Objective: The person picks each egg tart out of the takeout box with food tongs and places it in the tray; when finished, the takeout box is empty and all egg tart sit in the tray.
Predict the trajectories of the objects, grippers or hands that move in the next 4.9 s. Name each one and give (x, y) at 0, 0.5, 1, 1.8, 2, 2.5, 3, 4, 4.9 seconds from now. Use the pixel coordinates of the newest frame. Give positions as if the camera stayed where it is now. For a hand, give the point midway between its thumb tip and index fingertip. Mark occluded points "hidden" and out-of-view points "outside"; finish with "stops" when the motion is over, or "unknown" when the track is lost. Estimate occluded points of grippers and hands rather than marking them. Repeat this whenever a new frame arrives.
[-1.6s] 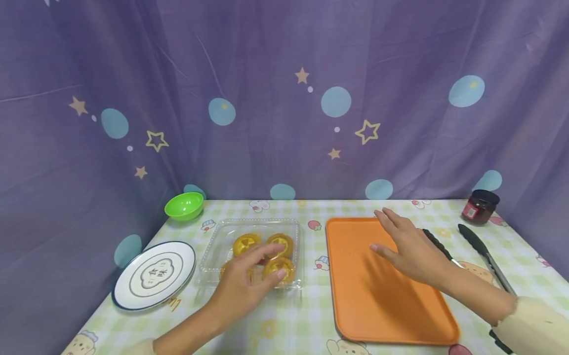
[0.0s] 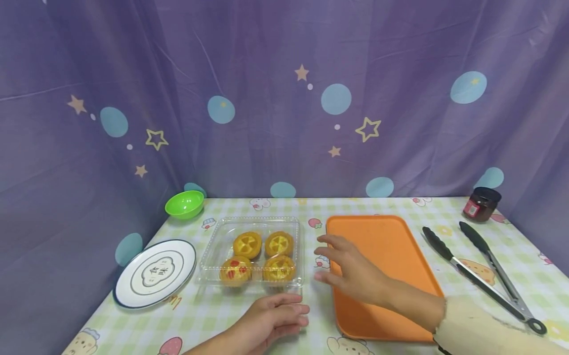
left hand: (294, 304) (287, 290) (287, 287) (292, 287) stops
right hand: (308, 265) (299, 283) (294, 285) (296, 285) (297, 284) (297, 284) (299, 283) (298, 281) (291, 233)

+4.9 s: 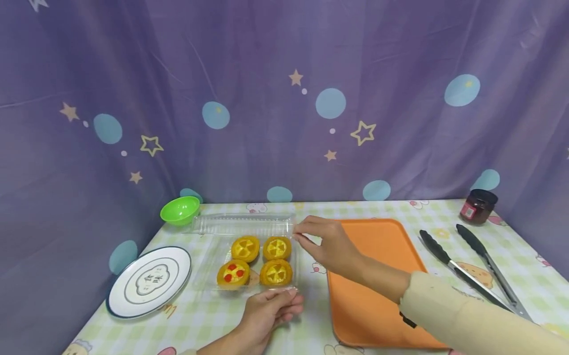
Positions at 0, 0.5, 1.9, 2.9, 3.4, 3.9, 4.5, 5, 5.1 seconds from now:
clear plastic takeout box: (250, 250) (251, 244) (256, 234) (256, 240) stops
left hand: (291, 291) (291, 291) (291, 293) (290, 294) (290, 294) (293, 304) (270, 293) (189, 254) (182, 256)
right hand: (286, 238) (287, 200) (289, 181) (293, 214) (298, 209) (322, 201) (366, 211) (420, 229) (430, 233)

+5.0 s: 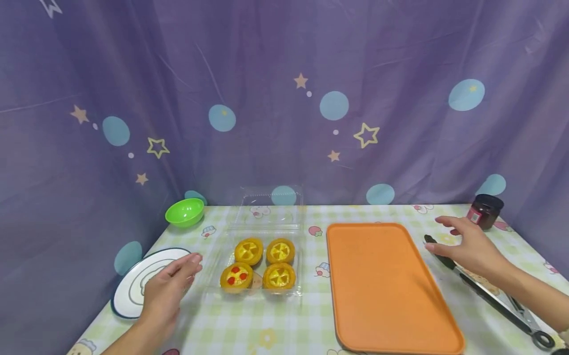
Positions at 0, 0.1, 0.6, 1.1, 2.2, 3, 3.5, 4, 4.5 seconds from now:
black and steel food tongs: (489, 286) (489, 286) (489, 286) (487, 279) (463, 247) (407, 219) (385, 219) (360, 229) (345, 235)
left hand: (193, 255) (186, 256) (192, 270) (201, 277) stops
right hand: (424, 232) (435, 236) (488, 262) (483, 283) (476, 252) (418, 229) (386, 227) (355, 237) (338, 242)

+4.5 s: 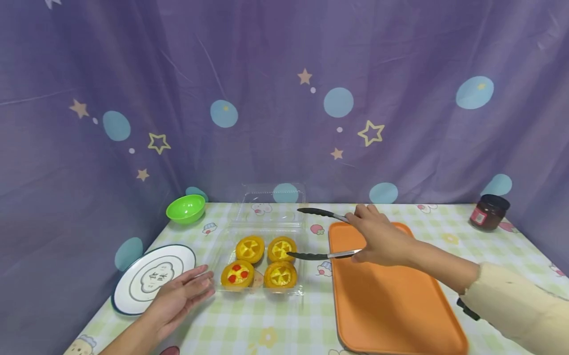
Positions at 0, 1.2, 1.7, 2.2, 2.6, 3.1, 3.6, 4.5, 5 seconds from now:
black and steel food tongs: (351, 237) (325, 242) (320, 247) (313, 249) (311, 249) (312, 252) (311, 236) (363, 233) (396, 240)
egg tart with yellow fruit pieces: (282, 249) (282, 249) (282, 249) (277, 250) (276, 250) (276, 249) (273, 230) (320, 220) (356, 223)
right hand: (341, 242) (320, 244) (316, 263) (306, 261) (301, 261) (308, 263) (312, 247) (357, 237) (388, 246)

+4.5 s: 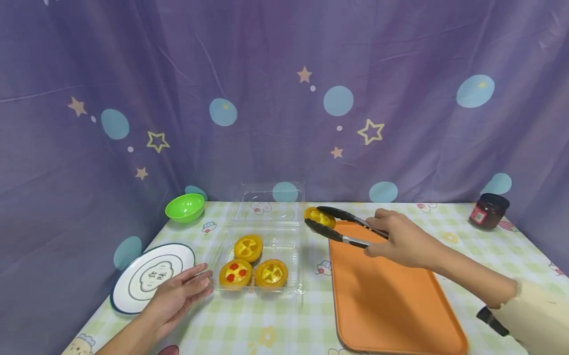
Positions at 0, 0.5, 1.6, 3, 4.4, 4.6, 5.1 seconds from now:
black and steel food tongs: (363, 233) (395, 239) (400, 250) (360, 249) (312, 259) (313, 262) (315, 266)
egg tart with yellow fruit pieces: (319, 219) (355, 223) (358, 235) stops
right hand: (357, 236) (387, 245) (395, 256) (357, 253) (315, 264) (314, 268) (315, 275)

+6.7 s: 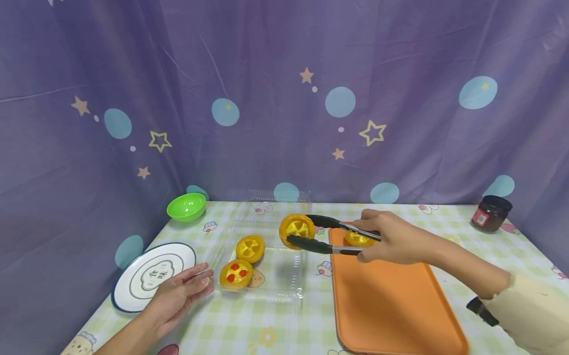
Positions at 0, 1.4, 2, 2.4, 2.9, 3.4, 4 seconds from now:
black and steel food tongs: (352, 242) (450, 256) (450, 266) (445, 249) (420, 244) (398, 243) (362, 247)
egg tart with yellow fruit pieces: (297, 231) (394, 236) (394, 244) (396, 243) (396, 243) (396, 243) hidden
right hand: (346, 242) (446, 259) (442, 265) (442, 253) (417, 247) (394, 246) (358, 248)

